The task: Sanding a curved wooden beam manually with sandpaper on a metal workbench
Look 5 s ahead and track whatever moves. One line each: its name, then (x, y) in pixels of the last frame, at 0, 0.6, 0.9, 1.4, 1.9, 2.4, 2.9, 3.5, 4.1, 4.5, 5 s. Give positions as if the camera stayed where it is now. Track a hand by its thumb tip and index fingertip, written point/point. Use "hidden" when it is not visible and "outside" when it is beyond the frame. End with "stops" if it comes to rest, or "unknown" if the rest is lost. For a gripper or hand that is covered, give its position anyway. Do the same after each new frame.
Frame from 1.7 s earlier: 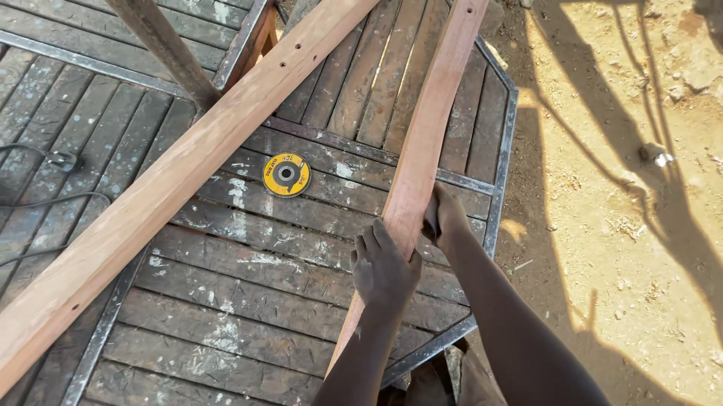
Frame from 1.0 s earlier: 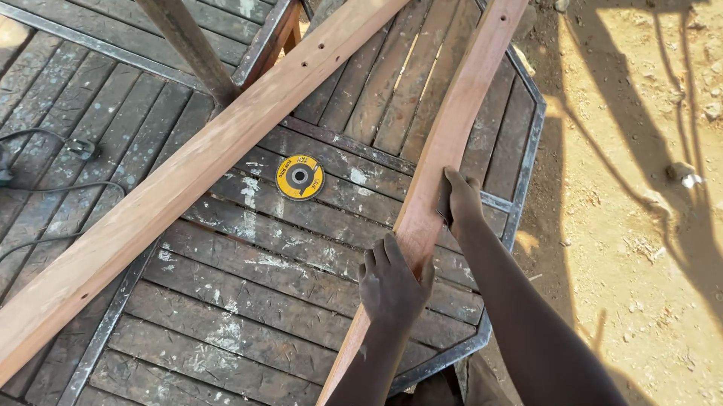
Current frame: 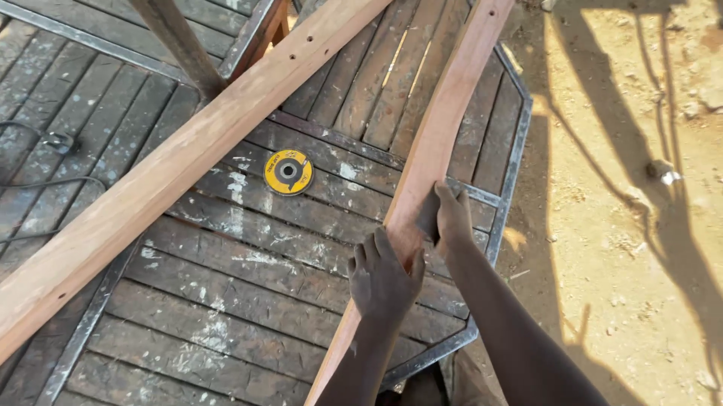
curved wooden beam: (425, 171) (426, 166) (427, 168) (426, 165) (428, 165) (427, 164) (427, 171) (428, 170) (432, 147) (431, 144) (427, 143)
dark piece of sandpaper: (428, 214) (434, 213) (436, 218) (435, 211) (437, 213) (440, 220) (435, 222) (439, 175) (443, 146) (444, 192) (446, 162)
right hand: (437, 182)/(441, 196) (432, 178)/(440, 184) (438, 188)/(443, 198) (441, 181)/(445, 192) (441, 182)/(445, 190) (442, 189)/(445, 201) (437, 188)/(440, 201) (441, 151)/(441, 161) (446, 118)/(452, 132) (445, 158)/(443, 178) (450, 129)/(444, 153)

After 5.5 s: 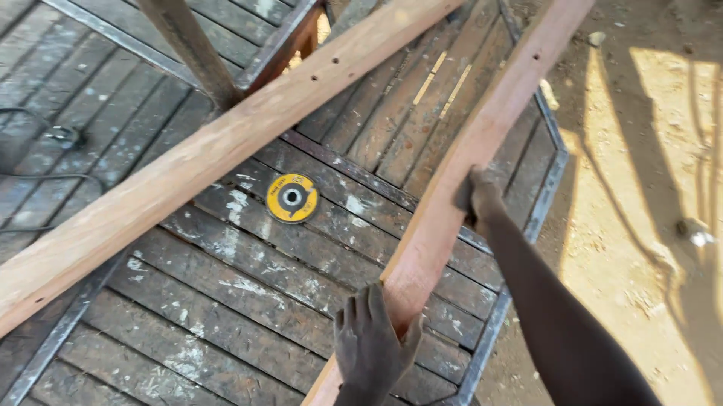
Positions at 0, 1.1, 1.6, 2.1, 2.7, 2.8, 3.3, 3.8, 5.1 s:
curved wooden beam: (444, 205) (448, 202) (444, 218) (429, 253) (411, 296) (414, 289) (449, 244) (432, 267) (431, 263)
dark piece of sandpaper: (464, 195) (475, 163) (432, 264) (427, 270) (414, 270) (412, 269) (402, 269) hidden hidden
left hand: (418, 316)/(378, 282) (418, 314)/(379, 283) (415, 314)/(375, 283) (404, 346)/(365, 310) outside outside/(307, 405) outside outside outside
right hand: (476, 166)/(468, 179) (490, 131)/(480, 146) (437, 232)/(445, 247) (417, 243)/(434, 218) (280, 390)/(290, 363) (282, 393)/(288, 369) (376, 271)/(368, 254) (301, 398)/(295, 366) (366, 301)/(354, 265)

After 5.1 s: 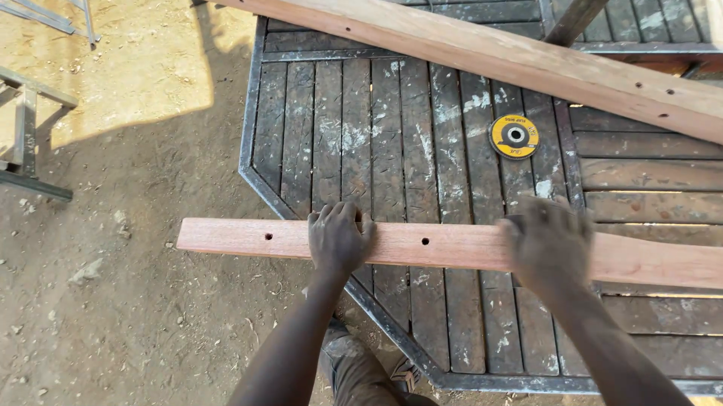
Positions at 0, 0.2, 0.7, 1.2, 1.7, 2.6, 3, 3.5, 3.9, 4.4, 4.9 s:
curved wooden beam: (587, 255) (584, 254) (604, 259) (586, 257) (612, 258) (602, 258) (604, 257) (605, 257) (594, 256) (579, 257) (564, 251)
dark piece of sandpaper: hidden (397, 223) (452, 227) (513, 230) (580, 234) (554, 268) (591, 280) (488, 269) (485, 262) (537, 265) (558, 280)
right hand: (503, 223)/(523, 199) (386, 224)/(399, 205) (522, 231)/(531, 208) (470, 229)/(476, 213) (564, 226)/(567, 203) (538, 300)/(527, 260) (568, 296)/(599, 258) (472, 314)/(468, 266) (465, 306)/(461, 263) (522, 297)/(511, 260) (536, 304)/(556, 271)

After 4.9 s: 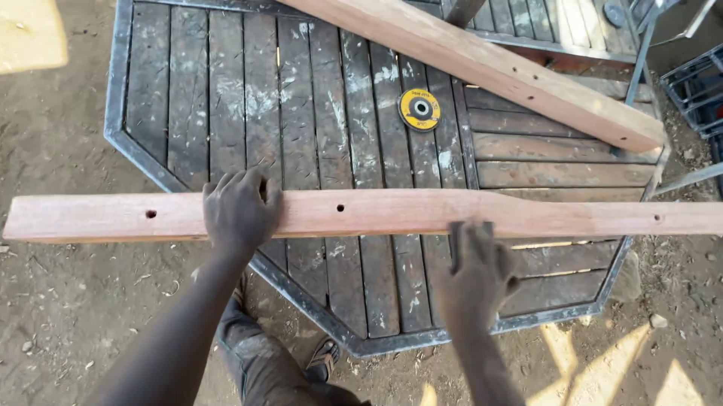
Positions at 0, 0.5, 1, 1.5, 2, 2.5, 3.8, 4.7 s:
curved wooden beam: (469, 211) (487, 215) (484, 213) (485, 215) (490, 214) (492, 216) (477, 216) (480, 216)
dark piece of sandpaper: (463, 239) (418, 234) (464, 229) (448, 228) (416, 233) (478, 224) (373, 206) (294, 216)
left hand: (276, 184)/(265, 191) (279, 187)/(267, 195) (277, 186)/(268, 192) (276, 187)/(267, 194) (276, 187)/(267, 191) (275, 186)/(265, 195) (276, 188)/(268, 192) (207, 187)/(202, 193)
right hand: (446, 264)/(461, 231) (410, 276)/(405, 233) (456, 257)/(464, 218) (428, 258)/(437, 216) (409, 270)/(406, 230) (462, 257)/(478, 217) (361, 216)/(369, 209) (280, 192)/(296, 185)

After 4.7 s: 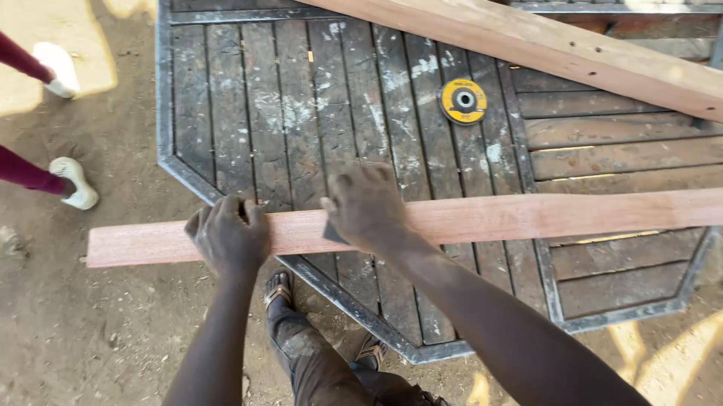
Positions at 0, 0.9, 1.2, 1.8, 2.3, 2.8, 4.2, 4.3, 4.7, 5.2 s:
curved wooden beam: (537, 215) (544, 213) (524, 212) (513, 218) (526, 230) (529, 216) (524, 214) (523, 213) (551, 217) (552, 214)
dark piece of sandpaper: (338, 228) (513, 206) (344, 211) (386, 222) (399, 235) (399, 226) (315, 218) (322, 226) (507, 213) (510, 211)
left hand: (251, 205)/(247, 210) (257, 201)/(249, 215) (254, 201)/(249, 213) (247, 203)/(244, 212) (292, 255)/(268, 216) (287, 219)/(268, 214) (273, 220)/(262, 219) stops
right hand: (322, 205)/(336, 195) (503, 177)/(521, 177) (336, 187)/(346, 180) (379, 200)/(391, 190) (391, 216)/(405, 203) (391, 197)/(402, 192) (301, 198)/(319, 186) (316, 200)/(332, 197) (514, 203)/(529, 199) (503, 225)/(503, 206)

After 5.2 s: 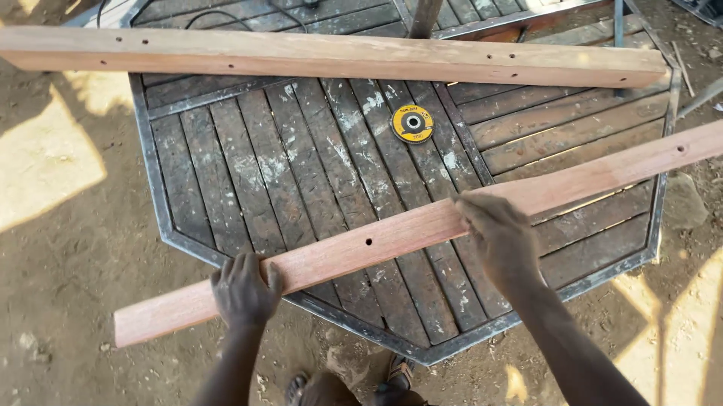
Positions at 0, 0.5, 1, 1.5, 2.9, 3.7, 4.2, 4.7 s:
curved wooden beam: (508, 202) (469, 211) (466, 214) (475, 241) (461, 236) (458, 235) (462, 230) (452, 230)
dark piece of sandpaper: (465, 210) (459, 197) (456, 202) (469, 215) (372, 277) (471, 217) (472, 224) (452, 239)
left hand: (272, 267)/(262, 263) (291, 305)/(268, 264) (290, 305)/(268, 261) (285, 305)/(260, 268) (279, 299)/(263, 273) (281, 307)/(258, 270) stops
right hand: (463, 223)/(458, 208) (451, 204)/(462, 187) (449, 207)/(462, 184) (462, 216)/(469, 197) (343, 289)/(342, 272) (447, 209)/(443, 196) (438, 222)/(433, 210) (418, 251)/(418, 232)

